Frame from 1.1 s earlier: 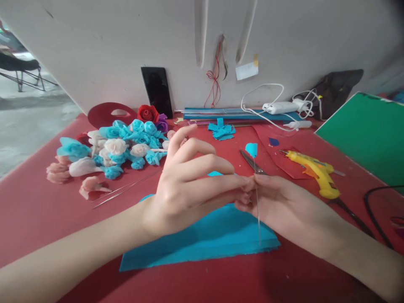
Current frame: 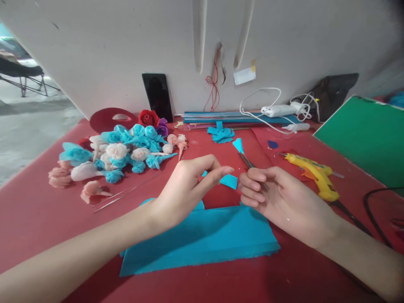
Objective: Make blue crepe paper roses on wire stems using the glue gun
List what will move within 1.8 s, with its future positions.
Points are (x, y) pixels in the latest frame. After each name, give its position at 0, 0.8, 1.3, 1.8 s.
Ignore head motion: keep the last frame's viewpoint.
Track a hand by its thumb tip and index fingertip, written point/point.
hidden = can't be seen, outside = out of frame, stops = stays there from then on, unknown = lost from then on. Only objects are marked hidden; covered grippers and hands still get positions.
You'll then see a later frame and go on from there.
blue paper rosebud on wire stem: (239, 146) (242, 137) (239, 137) (244, 132)
left hand: (229, 168)/(214, 188) (217, 168)/(218, 166) (211, 160)/(207, 167) (208, 163)/(207, 158)
right hand: (251, 172)/(264, 184) (261, 166)/(278, 181) (256, 168)/(275, 184) (248, 168)/(254, 190)

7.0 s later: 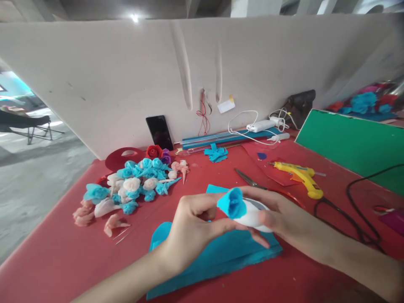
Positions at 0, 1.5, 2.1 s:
blue paper rosebud on wire stem: (232, 205) (269, 289) (236, 186)
white oval earbud case: (254, 215) (256, 227) (223, 177)
white earbud: hidden (242, 202) (266, 167)
left hand: (245, 220)/(247, 212) (244, 238)/(252, 225) (221, 185)/(214, 181)
right hand: (253, 217)/(228, 205) (239, 192)/(240, 211) (267, 160)/(255, 162)

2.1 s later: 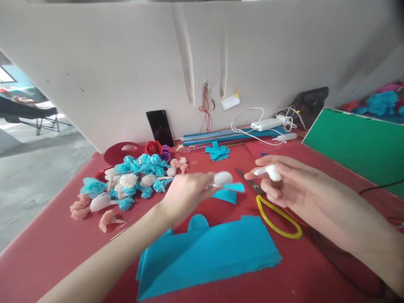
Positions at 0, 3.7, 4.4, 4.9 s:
blue paper rosebud on wire stem: (235, 188) (215, 189) (242, 239) (242, 247)
white oval earbud case: (222, 178) (198, 155) stops
left hand: (220, 186)/(213, 182) (216, 220)/(235, 243) (230, 239)/(238, 217) (228, 237)/(237, 234)

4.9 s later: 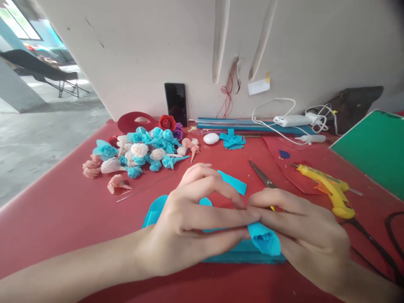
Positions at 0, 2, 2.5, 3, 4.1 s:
blue paper rosebud on wire stem: (263, 239) (259, 205) (258, 160) (219, 193) (216, 193)
right hand: (254, 217)/(241, 226) (244, 199)/(237, 200) (252, 184)/(247, 188) (224, 213)/(225, 220) (219, 211)/(223, 221)

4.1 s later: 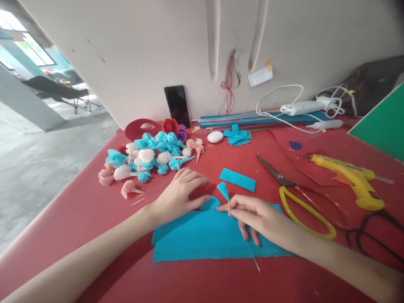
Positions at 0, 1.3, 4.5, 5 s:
blue paper rosebud on wire stem: (223, 191) (237, 177) (258, 216) (256, 210)
blue crepe paper petal: (210, 204) (207, 179) (266, 207) (265, 203)
left hand: (207, 190)/(210, 184) (196, 175)/(203, 181) (265, 225)/(263, 224) (263, 223)/(264, 222)
right hand: (228, 209)/(233, 219) (232, 198)/(234, 208) unknown

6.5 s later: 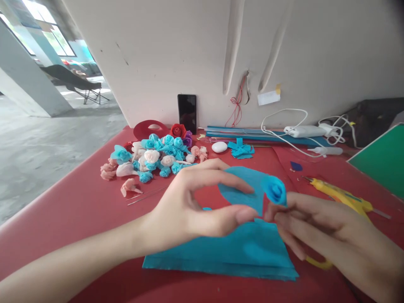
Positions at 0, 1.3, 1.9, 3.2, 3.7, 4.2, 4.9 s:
blue paper rosebud on wire stem: (275, 192) (250, 192) (247, 185) (247, 210) (245, 197) (248, 213) (255, 207)
blue crepe paper petal: (246, 188) (262, 183) (257, 187) (253, 200) (258, 198) (264, 212) (269, 205)
left hand: (259, 213)/(257, 199) (264, 219)/(269, 181) (248, 194)/(278, 199) (255, 213)/(264, 182) (261, 214)/(259, 213) (256, 226)/(270, 232) (242, 202)/(256, 168)
right hand: (269, 213)/(267, 232) (268, 213)/(272, 245) (271, 209)/(272, 231) (250, 221)/(265, 259) (254, 221)/(258, 261) (253, 229)/(242, 230) (258, 221)/(260, 242)

